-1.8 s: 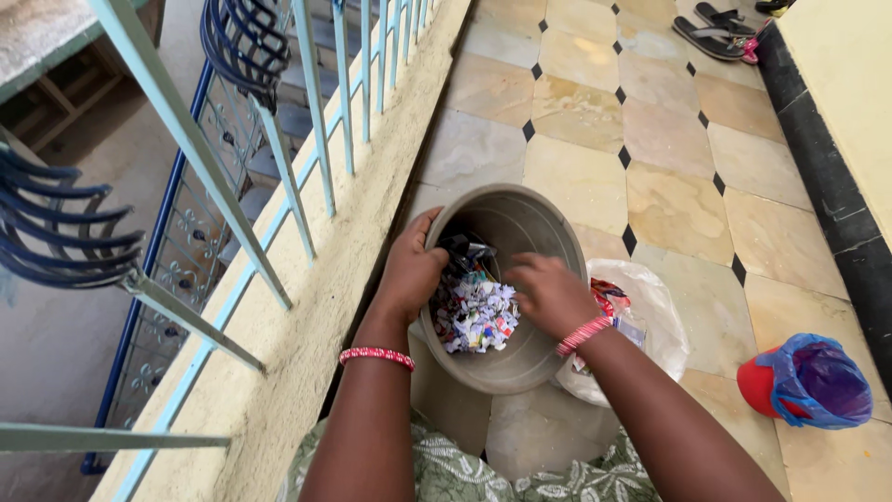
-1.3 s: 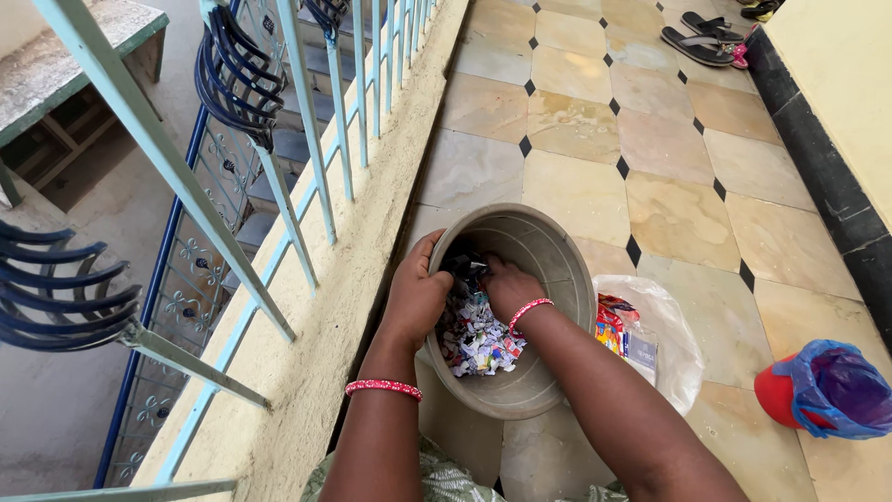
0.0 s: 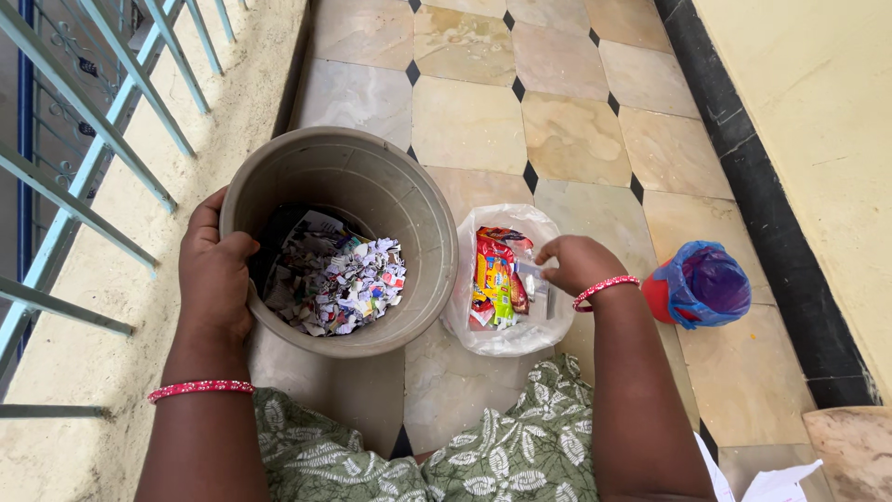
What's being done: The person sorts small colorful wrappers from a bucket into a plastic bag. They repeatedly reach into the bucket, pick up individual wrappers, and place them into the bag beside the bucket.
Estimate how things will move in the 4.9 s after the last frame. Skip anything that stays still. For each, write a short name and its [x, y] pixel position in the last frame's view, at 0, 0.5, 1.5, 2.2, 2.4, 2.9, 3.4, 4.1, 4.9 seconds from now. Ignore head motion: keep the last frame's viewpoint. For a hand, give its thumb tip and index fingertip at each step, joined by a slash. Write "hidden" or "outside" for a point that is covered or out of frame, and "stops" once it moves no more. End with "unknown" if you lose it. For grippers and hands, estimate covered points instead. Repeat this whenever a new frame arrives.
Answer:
grey-brown plastic bucket: [339, 241] [360, 250] [360, 273] [357, 262] [354, 254] [342, 254] stops
white wrapper with red print: hidden hidden hidden [360, 238] [408, 248] [512, 259] [498, 270] hidden hidden
left hand: [250, 243]/[241, 187] [273, 241]/[263, 185] [283, 247]/[291, 188] [278, 242]/[279, 184] [274, 240]/[273, 181] [257, 244]/[256, 184] [257, 246]/[254, 185] stops
right hand: [546, 278]/[541, 264] [517, 290]/[511, 282] [356, 270]/[344, 243] [403, 233]/[384, 219] [446, 241]/[434, 225] [538, 255]/[524, 243] [511, 286]/[505, 267] [473, 343]/[477, 308] [488, 310]/[482, 253]

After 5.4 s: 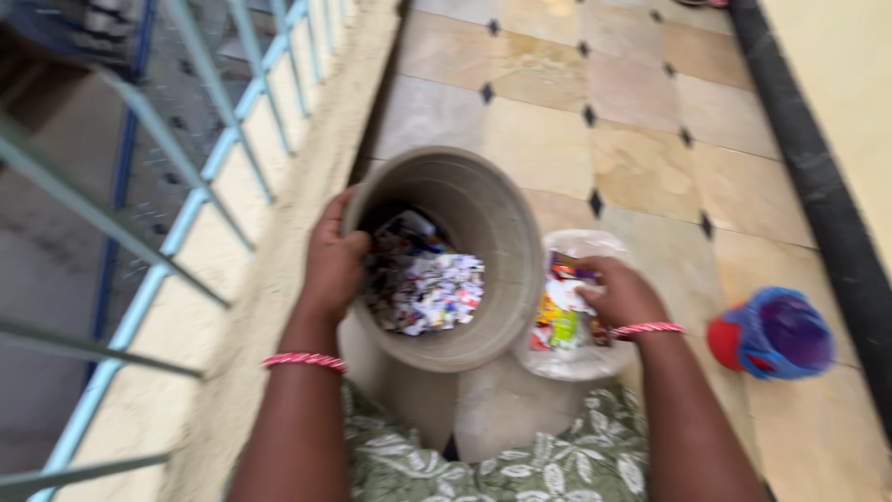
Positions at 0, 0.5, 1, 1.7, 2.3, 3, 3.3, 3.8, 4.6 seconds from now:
grey-brown plastic bucket: [442, 259] [455, 268] [454, 268] [456, 260] [440, 257] [439, 257] [440, 258] [453, 273] [460, 281]
purple chocolate wrapper: hidden hidden hidden [460, 230] [602, 271] [593, 280] [588, 285] [579, 293] [579, 293]
left hand: [364, 241]/[365, 187] [383, 242]/[388, 191] [385, 242]/[394, 190] [381, 236]/[384, 187] [363, 242]/[363, 188] [359, 243]/[363, 188] [360, 244]/[365, 191] [372, 250]/[382, 197] [387, 254]/[403, 199]
right hand: [578, 292]/[578, 263] [460, 275]/[450, 260] [444, 251]/[428, 241] [487, 240]/[467, 229] [608, 282]/[597, 270] [550, 329]/[556, 280] [564, 316]/[567, 275] [588, 262]/[596, 245] [487, 332]/[464, 323]

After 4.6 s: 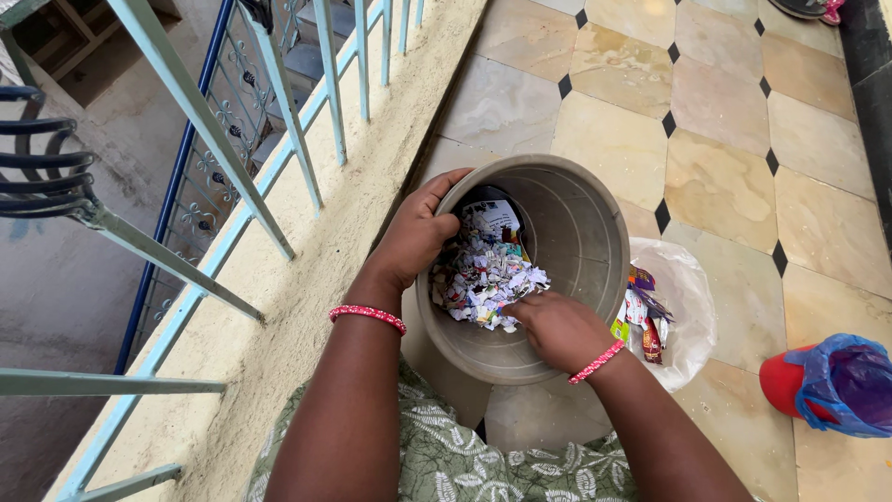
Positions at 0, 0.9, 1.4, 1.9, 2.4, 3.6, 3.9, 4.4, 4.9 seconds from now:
grey-brown plastic bucket: [521, 269] [527, 273] [525, 271] [530, 275] [527, 274] [527, 269] [527, 272] [512, 253] [497, 235]
red snack wrapper: hidden hidden hidden hidden hidden hidden hidden [567, 249] [666, 293]
left hand: [452, 229]/[476, 176] [459, 233]/[484, 178] [457, 233]/[481, 179] [462, 235]/[488, 181] [462, 233]/[489, 182] [462, 230]/[485, 180] [459, 230]/[481, 177] [444, 222]/[453, 169] [419, 217]/[427, 164]
right hand: [533, 324]/[509, 311] [508, 332]/[489, 318] [529, 301]/[505, 274] [503, 295]/[478, 265] [508, 304]/[483, 292] [491, 297]/[469, 277] [479, 292]/[466, 275] [612, 271]/[593, 249] [693, 286]/[680, 275]

